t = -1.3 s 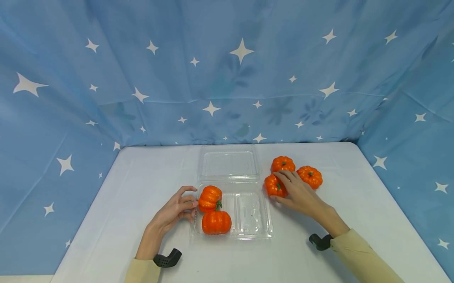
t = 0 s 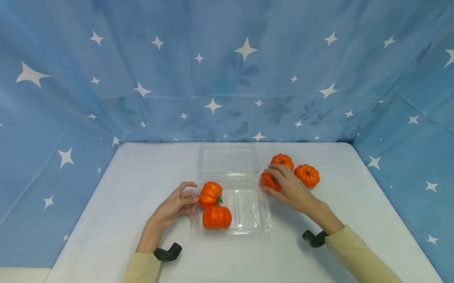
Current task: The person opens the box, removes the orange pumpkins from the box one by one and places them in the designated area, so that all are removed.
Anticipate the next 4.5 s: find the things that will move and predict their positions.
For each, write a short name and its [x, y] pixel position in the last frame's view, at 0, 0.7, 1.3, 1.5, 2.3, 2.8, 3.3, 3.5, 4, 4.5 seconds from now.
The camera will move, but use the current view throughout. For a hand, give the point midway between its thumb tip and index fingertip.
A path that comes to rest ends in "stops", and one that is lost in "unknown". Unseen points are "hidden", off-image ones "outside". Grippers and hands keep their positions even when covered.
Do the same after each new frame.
larger orange pumpkin: [217, 218] [217, 218] [215, 216] [215, 216] [223, 215] [234, 209] [244, 203] [255, 198] [281, 193] [303, 193]
right hand: [269, 182] [242, 194] [222, 212] [221, 217] [230, 215] [240, 211] [253, 207] [264, 202] [291, 196] [311, 197]

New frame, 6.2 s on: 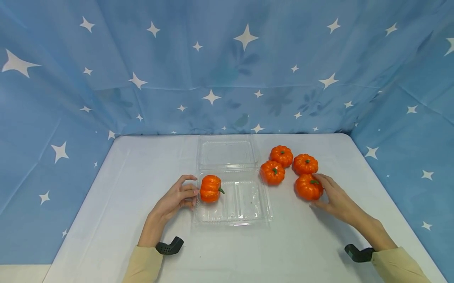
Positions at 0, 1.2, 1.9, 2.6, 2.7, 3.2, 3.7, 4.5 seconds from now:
small orange pumpkin: [211, 189] [211, 189] [211, 189] [210, 188] [210, 190] [213, 191] [224, 190] [259, 194]
right hand: [316, 190] [266, 174] [235, 181] [218, 190] [216, 191] [217, 191] [225, 190] [260, 195]

